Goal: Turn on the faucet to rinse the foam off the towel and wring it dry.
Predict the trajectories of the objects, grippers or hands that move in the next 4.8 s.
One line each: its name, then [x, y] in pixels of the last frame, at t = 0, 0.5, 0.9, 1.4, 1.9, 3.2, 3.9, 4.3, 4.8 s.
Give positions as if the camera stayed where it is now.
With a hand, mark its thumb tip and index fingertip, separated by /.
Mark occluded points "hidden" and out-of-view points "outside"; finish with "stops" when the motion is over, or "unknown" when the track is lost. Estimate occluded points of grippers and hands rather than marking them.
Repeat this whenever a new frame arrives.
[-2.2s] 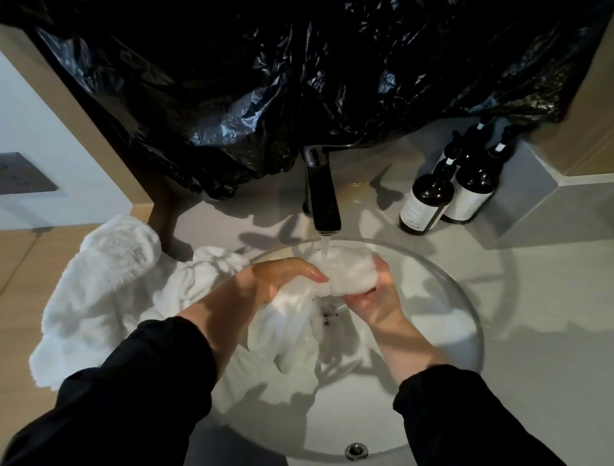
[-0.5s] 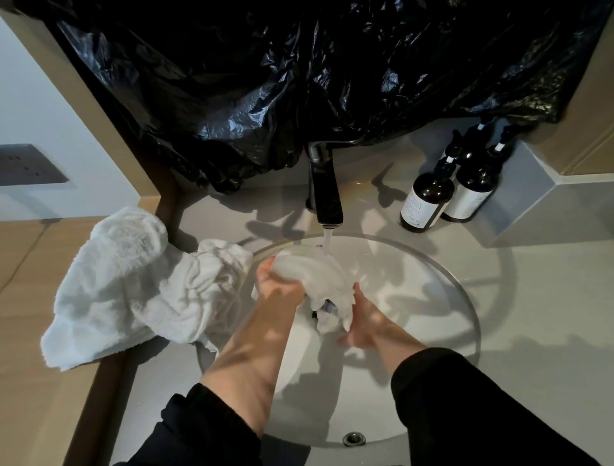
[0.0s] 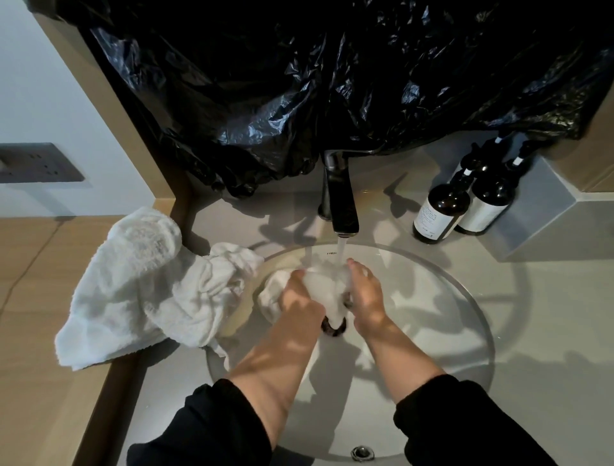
white hand towel: [319, 288] [304, 275] [349, 287] [332, 316] [314, 321] [353, 307] [365, 292] [364, 285] [368, 293]
right hand: [346, 264]/[341, 276] [329, 250]/[329, 261] [370, 258]/[365, 273] [381, 259]/[350, 284] [350, 254]/[348, 262] [357, 233]/[341, 264] [377, 293]/[360, 288] [367, 274]/[352, 279] [370, 282]/[368, 274]

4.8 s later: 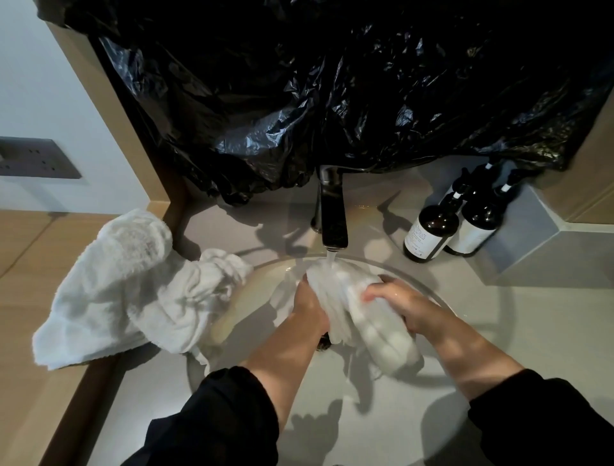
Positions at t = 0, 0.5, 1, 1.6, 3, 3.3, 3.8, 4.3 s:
white hand towel: [355, 307] [346, 310] [336, 302] [328, 325] [335, 333] [322, 346] [349, 311] [355, 315]
right hand: [357, 297]/[356, 289] [343, 302]/[337, 275] [344, 276]/[351, 270] [372, 214]/[369, 210] [361, 382]/[348, 328] [373, 318]/[360, 292] [399, 296]/[381, 295] [389, 279]/[392, 286]

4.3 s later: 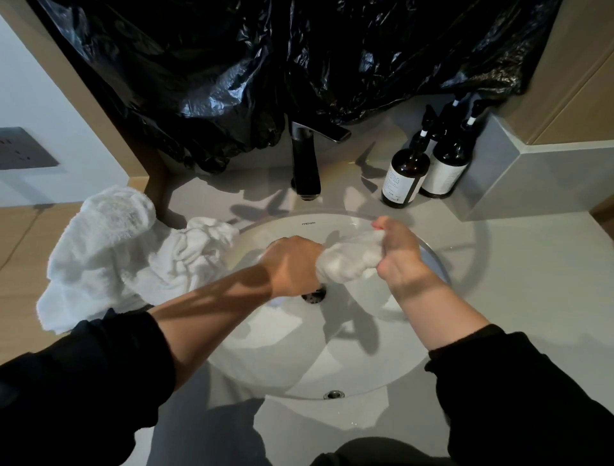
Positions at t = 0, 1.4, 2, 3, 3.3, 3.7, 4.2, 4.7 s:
white hand towel: [338, 261] [344, 262] [339, 294] [311, 262] [312, 255] [344, 253] [361, 279] [323, 288]
left hand: [316, 271]/[313, 270] [325, 279]/[324, 280] [345, 325]/[352, 310] [311, 228]/[308, 238] [312, 233]/[313, 240] [304, 232]/[294, 242] [319, 267]/[344, 246] [287, 295]/[304, 293]
right hand: [367, 224]/[370, 230] [366, 213]/[369, 221] [354, 215]/[349, 232] [312, 307]/[313, 292] [352, 283]/[350, 276] [365, 289]/[362, 274] [376, 315]/[360, 295] [347, 308]/[346, 287]

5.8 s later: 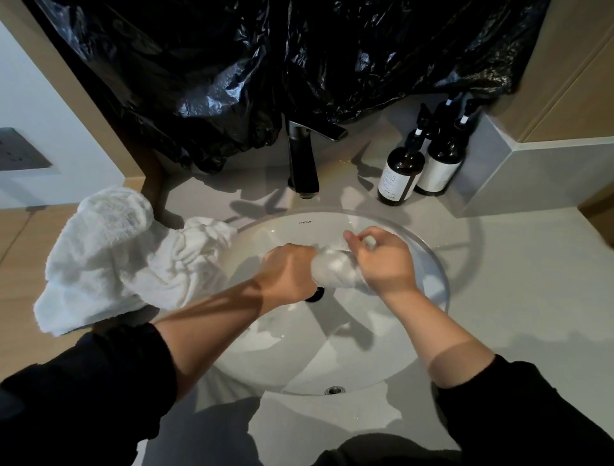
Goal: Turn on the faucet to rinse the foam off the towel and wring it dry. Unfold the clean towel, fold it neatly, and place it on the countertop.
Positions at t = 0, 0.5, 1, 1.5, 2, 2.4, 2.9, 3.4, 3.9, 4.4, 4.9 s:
white hand towel: [332, 268] [317, 290] [311, 297] [336, 260] [330, 254] [332, 260] [321, 294] [321, 290] [331, 272] [336, 259] outside
left hand: [310, 278]/[312, 270] [324, 305]/[328, 300] [314, 310]/[335, 309] [311, 263]/[310, 255] [296, 277]/[317, 258] [329, 286]/[322, 273] [326, 308]/[340, 294] [335, 296]/[348, 296] [332, 302]/[340, 292] [360, 227]/[363, 258] outside
right hand: [347, 230]/[356, 249] [361, 210]/[368, 229] [335, 206]/[356, 230] [365, 248]/[347, 239] [356, 200]/[355, 223] [356, 196]/[363, 204] [348, 206]/[368, 204] [351, 209]/[367, 216] [366, 207]/[381, 216] [380, 203]/[377, 200] outside

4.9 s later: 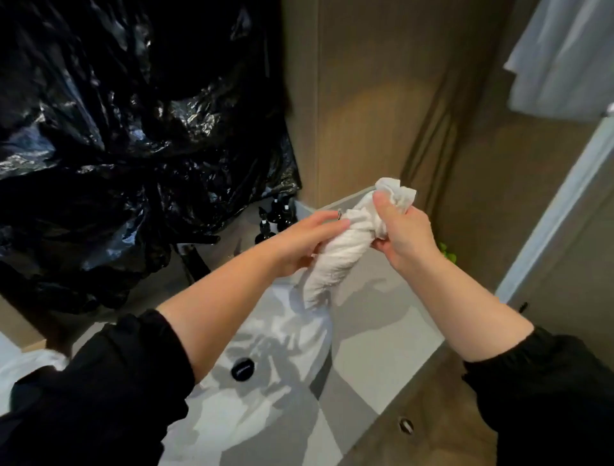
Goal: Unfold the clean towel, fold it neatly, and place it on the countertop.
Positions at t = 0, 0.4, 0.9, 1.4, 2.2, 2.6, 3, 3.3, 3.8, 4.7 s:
white hand towel: [350, 240] [528, 286] outside [613, 319] [555, 368] [598, 364] [516, 439] [523, 390] [555, 390] [584, 406]
left hand: [354, 222]/[352, 228] [546, 241]/[523, 250] outside [571, 204]/[561, 233] outside [576, 328]/[601, 368] [594, 372]/[607, 347] [558, 354]/[548, 331] [502, 307]/[493, 294] [509, 315]/[485, 252]
right hand: [374, 193]/[371, 198] [593, 164]/[562, 195] outside outside [590, 348]/[588, 330] outside outside/[575, 418] outside/[578, 368] outside outside

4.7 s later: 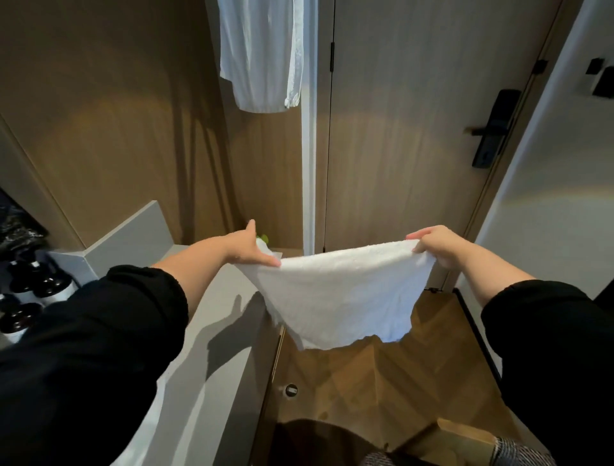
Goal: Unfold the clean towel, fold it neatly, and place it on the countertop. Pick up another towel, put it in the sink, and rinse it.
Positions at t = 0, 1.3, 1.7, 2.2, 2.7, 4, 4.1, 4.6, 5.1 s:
white hand towel: [341, 293] [314, 282] [315, 333] [280, 298] [209, 229] [178, 275] [173, 275] [161, 293] [161, 293]
left hand: [283, 261]/[257, 223] [322, 210]/[331, 213] [298, 264]/[291, 222] [236, 215]/[239, 214] [159, 140]/[163, 145] [174, 293]/[160, 282] [163, 309]/[148, 296] outside outside
right hand: [420, 253]/[407, 243] [314, 230]/[319, 204] [323, 239]/[304, 223] [309, 203]/[299, 178] [242, 120]/[234, 102] [191, 278]/[188, 265] [185, 286]/[184, 273] [29, 447]/[15, 426] outside

